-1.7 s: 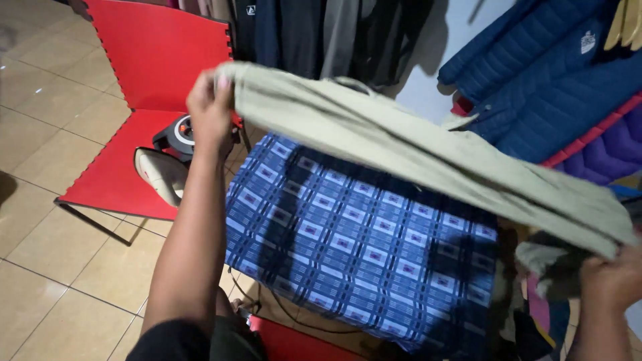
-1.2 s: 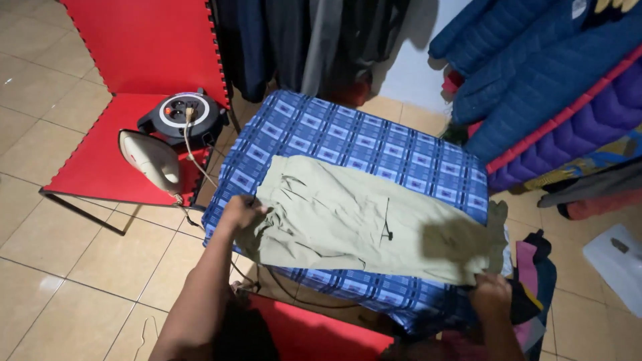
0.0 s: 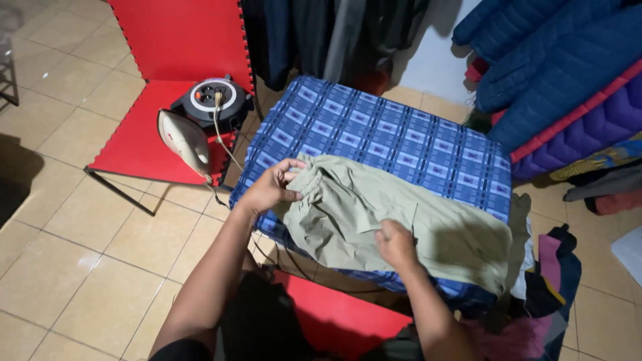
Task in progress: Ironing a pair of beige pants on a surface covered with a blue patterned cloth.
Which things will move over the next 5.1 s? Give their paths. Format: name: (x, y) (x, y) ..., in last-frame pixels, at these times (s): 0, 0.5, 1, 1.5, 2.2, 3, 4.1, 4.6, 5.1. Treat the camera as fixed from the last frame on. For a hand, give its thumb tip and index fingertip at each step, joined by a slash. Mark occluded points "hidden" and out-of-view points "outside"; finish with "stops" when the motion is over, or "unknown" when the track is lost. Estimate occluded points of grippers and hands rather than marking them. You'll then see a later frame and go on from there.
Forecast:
beige pants: (391, 221) (383, 222) (383, 228) (389, 221) (370, 188) (396, 141) (375, 169) (371, 175) (388, 175)
left hand: (302, 201)/(306, 167) (282, 217)/(277, 209) (265, 216)/(264, 225) (290, 171)/(285, 170) (325, 206)/(340, 188) (298, 82)/(294, 82) (314, 218)/(310, 213) (411, 287)/(436, 270) (394, 251)/(412, 236)
right hand: (376, 232)/(380, 226) (380, 263)/(382, 264) (370, 281)/(368, 263) (382, 273)/(384, 248) (483, 272)/(481, 264) (484, 272)/(483, 273) (471, 277)/(475, 266) (503, 264)/(504, 268) (518, 277)/(515, 280)

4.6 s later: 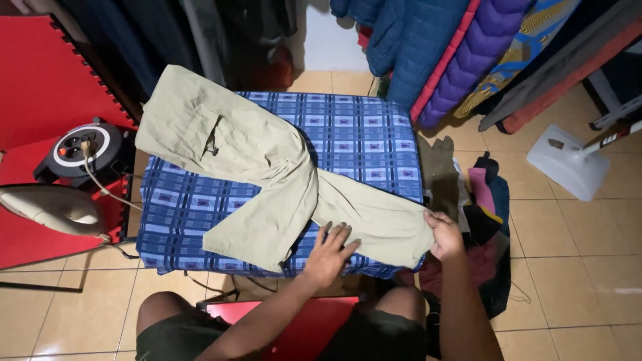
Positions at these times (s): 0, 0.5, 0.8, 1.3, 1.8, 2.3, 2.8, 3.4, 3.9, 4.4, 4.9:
left hand: (345, 266)/(359, 242) (307, 242)/(320, 221) (240, 234)/(232, 234) (285, 210)/(280, 190) (262, 190)/(258, 188) (255, 191)/(254, 182) (248, 155)/(234, 143) (258, 190)/(256, 187) (268, 209)/(273, 203) (267, 222)/(277, 211) (267, 222)/(274, 215)
right hand: (424, 212)/(427, 215) (437, 220)/(438, 222) (375, 242)/(393, 225) (431, 216)/(425, 204) (461, 219)/(450, 217) (421, 230)/(420, 229) (411, 139)/(415, 139) (429, 224)/(427, 233) (424, 223)/(429, 225) (424, 233)/(448, 231) (470, 223)/(455, 213)

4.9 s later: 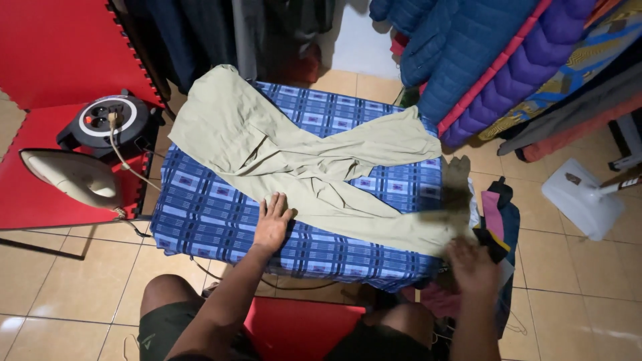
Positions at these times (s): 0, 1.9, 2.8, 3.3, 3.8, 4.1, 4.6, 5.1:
beige pants: (301, 165) (296, 188) (303, 168) (307, 156) (305, 160) (293, 160) (294, 161) (297, 171)
left hand: (283, 221)/(291, 214) (397, 333)/(406, 331) (325, 159)/(324, 149) (353, 194)/(351, 178) (319, 193)/(309, 173) (289, 185)/(281, 163) (296, 151)/(290, 132) (310, 208)/(311, 203)
right hand: (490, 252)/(475, 239) (476, 350)/(462, 323) (453, 268)/(466, 263) (373, 209)/(384, 192) (430, 225)/(452, 217) (398, 226)/(413, 208) (393, 230)/(409, 212) (388, 196)/(399, 191)

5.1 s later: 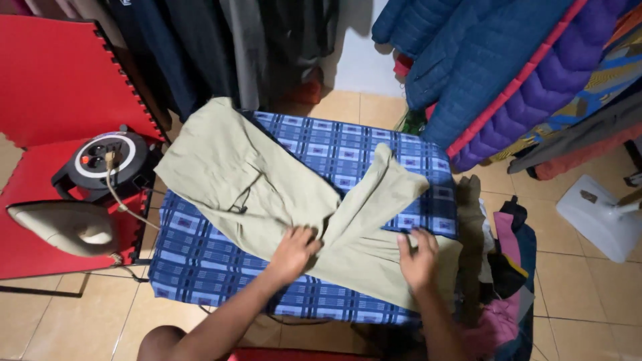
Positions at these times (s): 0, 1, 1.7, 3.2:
beige pants: (301, 213) (307, 221) (309, 233) (299, 242)
left hand: (316, 254)/(318, 248) (245, 241)/(245, 213) (261, 253)/(268, 236) (276, 232)/(271, 232)
right hand: (399, 238)/(411, 231) (466, 295)/(458, 282) (441, 332)/(450, 324) (463, 316)/(471, 305)

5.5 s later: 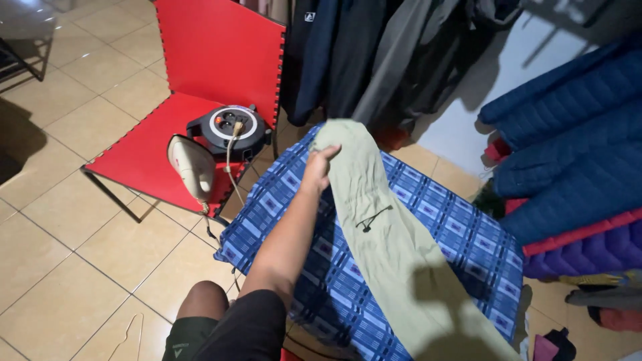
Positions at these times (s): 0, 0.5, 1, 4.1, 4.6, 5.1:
beige pants: (396, 246) (369, 244) (359, 257) (337, 234) (337, 234) (374, 262)
red chair: (196, 100) (196, 100) (196, 100) (203, 94) stops
left hand: (343, 141)/(339, 140) (267, 189)/(251, 188) (302, 204)/(298, 185) (148, 174)/(162, 185) (180, 210)/(190, 223) (232, 232)/(223, 231)

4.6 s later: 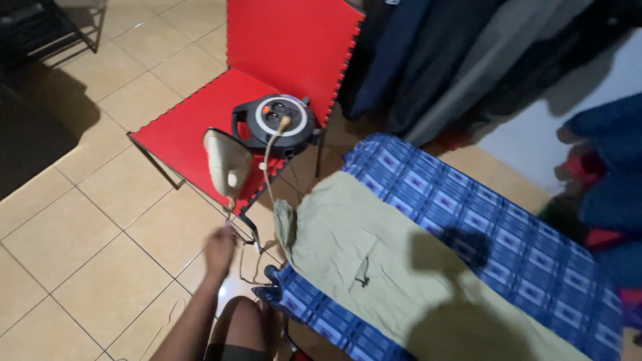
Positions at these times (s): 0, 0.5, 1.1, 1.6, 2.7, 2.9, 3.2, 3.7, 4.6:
beige pants: (406, 276) (436, 305) (431, 308) (461, 319) (460, 332) (459, 334) (474, 345) (440, 319) (462, 332)
left hand: (226, 222)/(235, 235) (276, 244)/(267, 242) (387, 221)/(392, 204) (411, 242)/(418, 226) outside/(431, 327) outside/(453, 350) (458, 349)/(455, 341) (366, 264)/(361, 262) (366, 266)/(362, 265)

